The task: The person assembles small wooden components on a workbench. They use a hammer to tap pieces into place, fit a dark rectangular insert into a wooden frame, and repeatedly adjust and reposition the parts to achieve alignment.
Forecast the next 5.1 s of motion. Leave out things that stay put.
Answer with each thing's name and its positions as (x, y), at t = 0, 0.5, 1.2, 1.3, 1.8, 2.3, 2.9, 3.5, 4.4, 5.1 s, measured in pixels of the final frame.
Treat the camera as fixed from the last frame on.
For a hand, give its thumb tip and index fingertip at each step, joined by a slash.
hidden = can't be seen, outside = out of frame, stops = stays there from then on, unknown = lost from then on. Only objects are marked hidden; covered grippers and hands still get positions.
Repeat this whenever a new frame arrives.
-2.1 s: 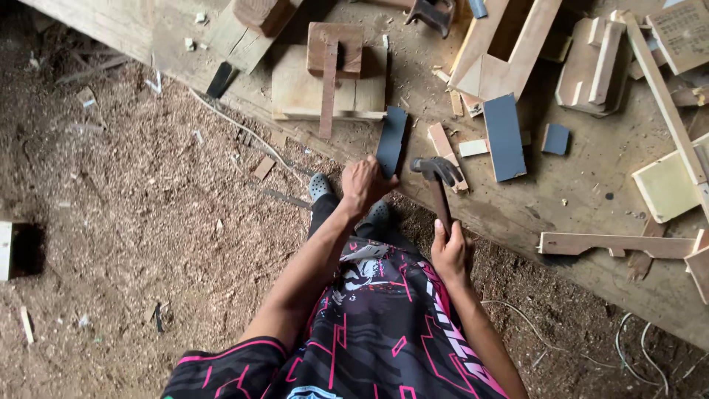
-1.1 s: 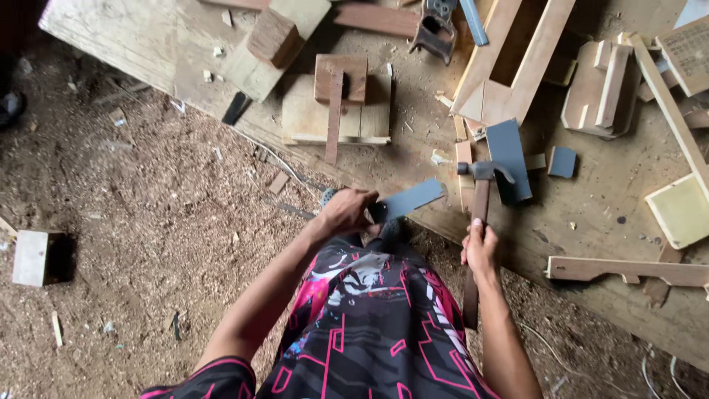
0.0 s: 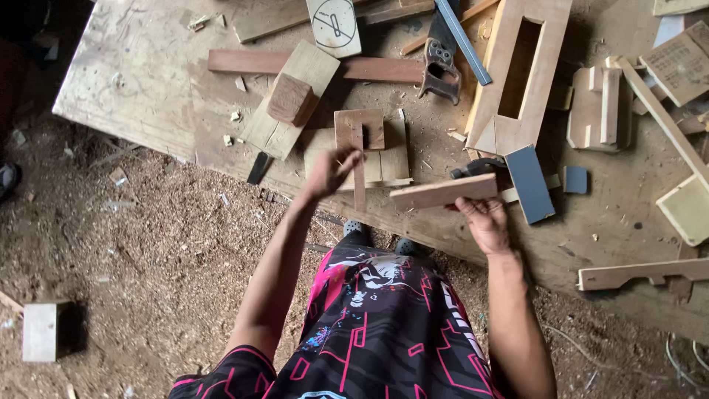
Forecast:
claw hammer with wooden handle: (487, 181) (487, 181) (487, 181) (487, 181) (487, 181) (487, 181) (487, 181) (488, 205) (434, 216) (441, 228)
dark blue-grey faced wooden strip: (443, 193) (463, 190) (402, 224) (400, 232) (367, 241) (373, 216) (367, 211) (361, 211) (363, 204) (365, 199)
wooden assembly with base, slotted block and slat: (358, 150) (368, 156) (366, 203) (365, 209) (371, 218) (349, 199) stops
left hand: (359, 158)/(359, 158) (353, 165)/(354, 117) (354, 210)/(366, 199) (352, 218)/(365, 204) (352, 225)/(356, 195) (357, 225)/(361, 229) (353, 216)/(356, 218) (347, 219)/(353, 221) (351, 213)/(357, 216) (352, 213)/(358, 215)
right hand: (460, 204)/(460, 193) (474, 205)/(475, 197) (401, 247)/(409, 234) (398, 259)/(402, 243) (377, 262)/(365, 249) (383, 242)/(369, 232) (388, 222)/(411, 190) (478, 205)/(498, 194) (449, 222)/(457, 215) (457, 242)/(466, 234)

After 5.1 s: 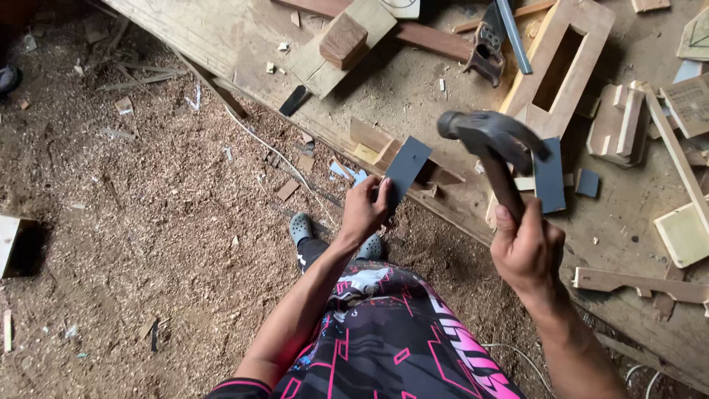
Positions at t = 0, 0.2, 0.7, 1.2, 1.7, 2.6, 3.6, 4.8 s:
claw hammer with wooden handle: (505, 191) (463, 195) (463, 192) (520, 177) (546, 190) (486, 204) (494, 229) (507, 215)
dark blue-grey faced wooden strip: (402, 174) (402, 173) (404, 168) (407, 169) (405, 173) (408, 165) (440, 82) (439, 111)
wooden assembly with base, slotted block and slat: (397, 163) (397, 163) (397, 163) (397, 163) (397, 163) (397, 163) (415, 128) (419, 151)
left hand: (388, 184)/(390, 189) (390, 183)/(390, 188) (394, 178)/(392, 186) (393, 176)/(392, 183) (393, 176)/(394, 183) (392, 173)/(393, 177) (412, 155)/(392, 148) (410, 171)/(399, 171)
right hand: (505, 216)/(508, 215) (471, 210)/(478, 207) (474, 199)/(482, 194) (533, 207)/(531, 193) (493, 211)/(509, 198) (483, 220)/(488, 226) (475, 242)/(476, 255) (487, 223)/(499, 216)

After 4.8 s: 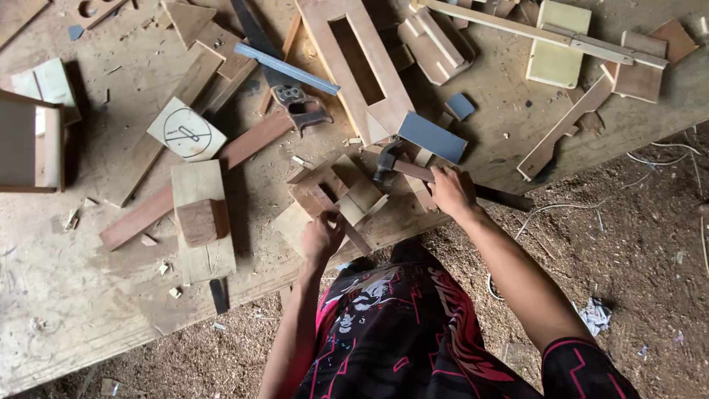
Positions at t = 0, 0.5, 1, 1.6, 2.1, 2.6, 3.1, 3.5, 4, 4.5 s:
claw hammer with wooden handle: (434, 178) (426, 182) (432, 157) stops
dark blue-grey faced wooden strip: (310, 171) (304, 153) stops
rectangular board with crossed pencil lines: hidden outside outside outside outside (467, 83) (403, 174) (346, 179) (320, 148) (329, 153)
left hand: (341, 215)/(335, 220) (370, 197)/(361, 209) (466, 153)/(456, 157) (549, 4)/(537, 1) (522, 41)/(518, 35) (465, 91)/(457, 92) (388, 186)/(381, 176) (310, 206)/(302, 197) (283, 188)/(272, 176) (292, 192)/(274, 177)
right hand: (429, 182)/(432, 168) (420, 192)/(424, 176) (526, 103)/(529, 104) (557, 5)/outside outside (468, 90)/(461, 81) (423, 144)/(402, 115) (381, 156)/(383, 155) (357, 129)/(350, 118) (362, 139)/(351, 114)

